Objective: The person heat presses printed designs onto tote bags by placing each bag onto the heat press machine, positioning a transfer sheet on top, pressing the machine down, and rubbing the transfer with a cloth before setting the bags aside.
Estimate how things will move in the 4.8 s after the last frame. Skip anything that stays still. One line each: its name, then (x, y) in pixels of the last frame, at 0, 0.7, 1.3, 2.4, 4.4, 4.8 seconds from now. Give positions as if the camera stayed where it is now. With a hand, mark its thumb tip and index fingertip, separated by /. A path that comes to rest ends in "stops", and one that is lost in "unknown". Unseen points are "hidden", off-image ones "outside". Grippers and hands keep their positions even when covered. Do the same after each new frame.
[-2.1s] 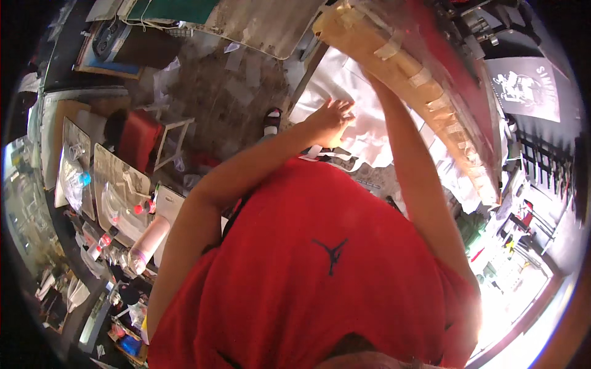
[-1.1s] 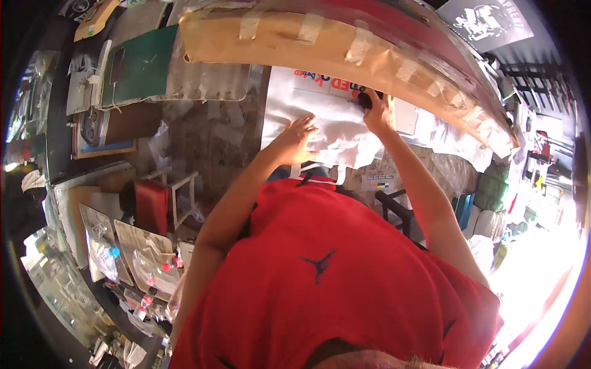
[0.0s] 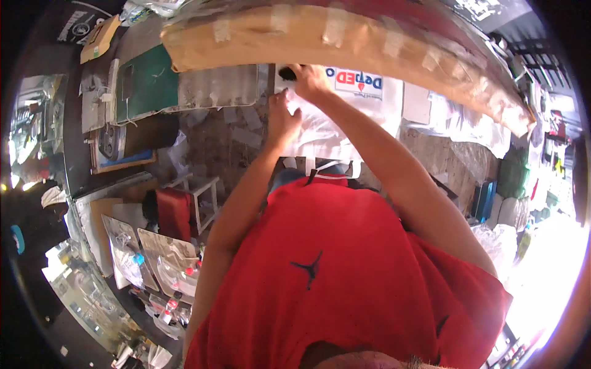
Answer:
white tote bag: (344, 101) (344, 101) (344, 101) (334, 91) (258, 97) (258, 97)
black cloth: (289, 73) (290, 85) (305, 72) (439, 132) (413, 103) (417, 102)
printed transfer sheet: (349, 81) (349, 81) (349, 81) (424, 104) hidden hidden
left hand: (298, 108)/(286, 89) (285, 99)/(289, 91) (292, 94)/(297, 82) (286, 144)/(294, 143) (228, 169)/(222, 167) (272, 191)/(273, 193)
right hand: (300, 77)/(288, 61) (299, 87)/(286, 79) (298, 85)/(297, 72) (446, 116)/(442, 114) (408, 95)/(420, 86) (445, 80)/(450, 78)

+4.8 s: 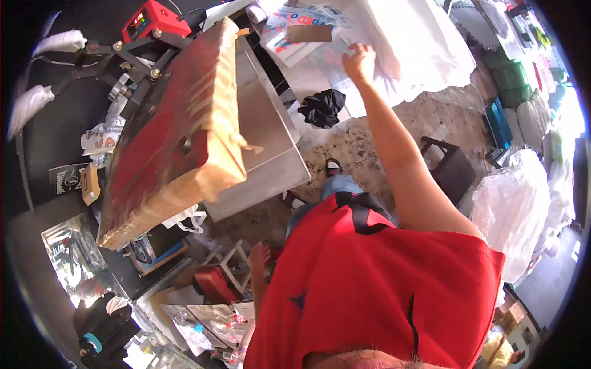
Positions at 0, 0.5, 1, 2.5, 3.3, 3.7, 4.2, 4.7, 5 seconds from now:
white tote bag: hidden (426, 39) (420, 34) (241, 156) (239, 153) (239, 155) stops
left hand: (260, 243)/(264, 243) (268, 234)/(270, 236) (267, 215)/(267, 214) (215, 182)/(212, 183) (214, 187)/(212, 187) (213, 187)/(209, 190) (273, 184)/(254, 158) (274, 189)/(250, 162) (276, 189)/(253, 161)
right hand: (350, 57)/(355, 48) (401, 62)/(406, 58) (410, 65)/(412, 58) (312, 159)/(321, 152) (309, 152)/(317, 147) (308, 155)/(316, 147) (343, 106)/(348, 107) (351, 72)/(370, 68) (352, 66)/(360, 65)

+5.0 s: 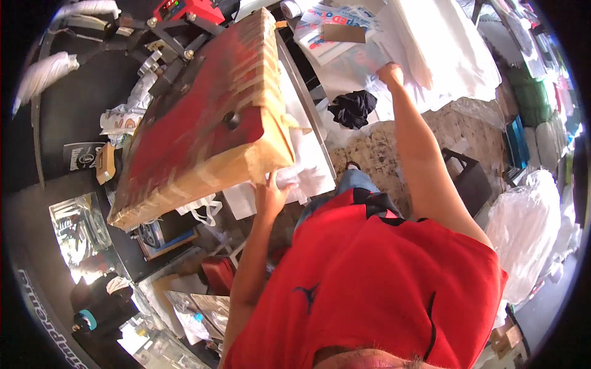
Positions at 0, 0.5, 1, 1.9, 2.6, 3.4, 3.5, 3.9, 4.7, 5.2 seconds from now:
printed transfer sheet: (358, 65) (379, 63) (359, 68) (378, 61) (271, 175) (253, 128) (253, 128) (251, 131) stops
left hand: (297, 186)/(275, 156) (295, 183)/(277, 149) (289, 187)/(272, 154) (293, 180)/(270, 148) (258, 178)/(259, 175) (282, 166)/(258, 146) (282, 165)/(257, 146) (282, 167)/(257, 147) (280, 167)/(261, 147) (280, 166)/(263, 147)
right hand: (377, 70)/(386, 69) (385, 73)/(389, 78) (372, 77)/(396, 70) (373, 34)/(371, 37) (298, 161)/(303, 156) (287, 111)/(294, 106) (287, 111)/(293, 106) (287, 115)/(290, 99) (287, 154)/(292, 127) (287, 154)/(295, 126)

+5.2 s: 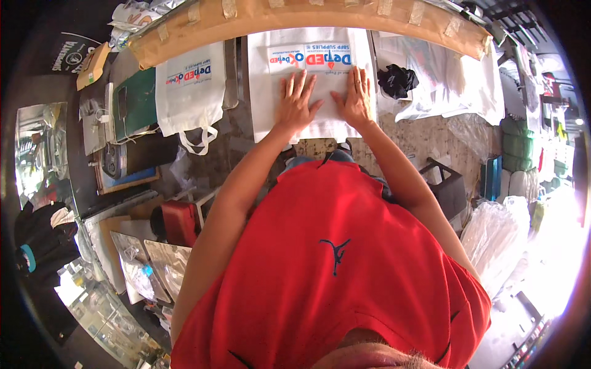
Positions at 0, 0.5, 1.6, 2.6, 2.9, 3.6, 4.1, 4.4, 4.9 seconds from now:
black cloth: (397, 81) (397, 81) (397, 81) (397, 81) (397, 81) (397, 81) (391, 82) (417, 109) (392, 102)
red heat press platen with handle: (309, 9) (309, 9) (309, 9) outside (314, 55) (315, 52) (327, 63) (310, 57) (310, 57)
left hand: (323, 101)/(315, 75) (322, 100)/(316, 74) (319, 100)/(313, 73) (319, 95)/(311, 69) (346, 222)/(366, 191) (317, 102)/(310, 71) (312, 100)/(311, 79) (318, 95)/(319, 82) (329, 96)/(330, 86)
right hand: (334, 93)/(353, 70) (341, 100)/(357, 77) (397, 130)/(399, 98) outside outside (327, 86)/(333, 76) (380, 84)/(379, 77) (425, 105)/(418, 102) (406, 118)/(393, 97)

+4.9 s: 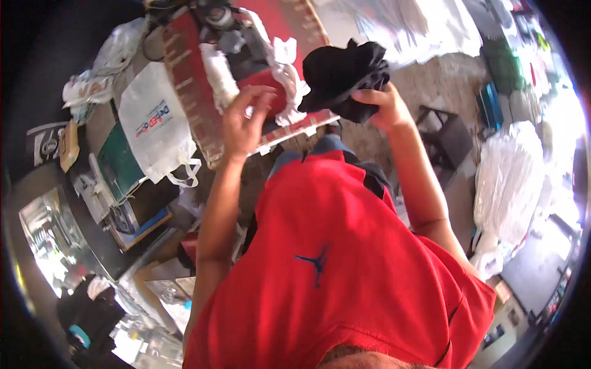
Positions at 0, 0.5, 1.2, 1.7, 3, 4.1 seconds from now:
black cloth: (344, 79) (257, 98) (241, 105) (285, 105) (264, 82) (259, 114)
red heat press platen with handle: (249, 74) (249, 74) (249, 74) (249, 74) (249, 74) (248, 61)
left hand: (273, 101)/(271, 89) (264, 138)/(230, 96) (246, 122)/(246, 138) (260, 136)/(246, 103) (238, 123)/(230, 112) (231, 35)/(206, 42)
right hand: (365, 91)/(345, 72) (278, 79)/(256, 78) (268, 134)/(255, 93) (321, 95)/(284, 73) (270, 108)/(277, 77) (257, 125)/(252, 100)

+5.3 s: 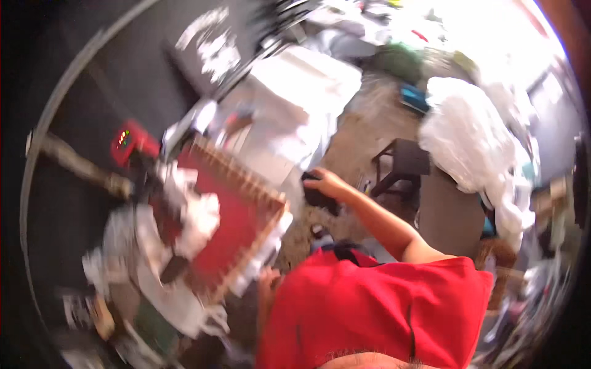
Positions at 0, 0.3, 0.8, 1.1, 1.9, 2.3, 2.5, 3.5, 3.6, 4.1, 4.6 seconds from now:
black cloth: (319, 192) (329, 220) (289, 243) (253, 254) (210, 232) (242, 203) (215, 242) (238, 194) (232, 188) (206, 227) (221, 215)
left hand: (279, 282)/(275, 275) (281, 269)/(265, 255) (283, 262)/(261, 249) (287, 261)/(266, 251) (275, 263)/(256, 253) (269, 268)/(249, 258) (255, 262)/(230, 262) (232, 262)/(216, 261) (233, 260)/(217, 259) (232, 258)/(219, 255) (229, 263)/(219, 260)
right hand: (305, 182)/(308, 172) (317, 215)/(319, 214) (281, 243)/(277, 237) (251, 255)/(240, 249) (210, 230)/(202, 226) (239, 203)/(234, 196) (218, 247)/(206, 243) (238, 199)/(226, 195) (233, 196)/(221, 190) (208, 240)/(195, 237) (214, 222)/(210, 213)

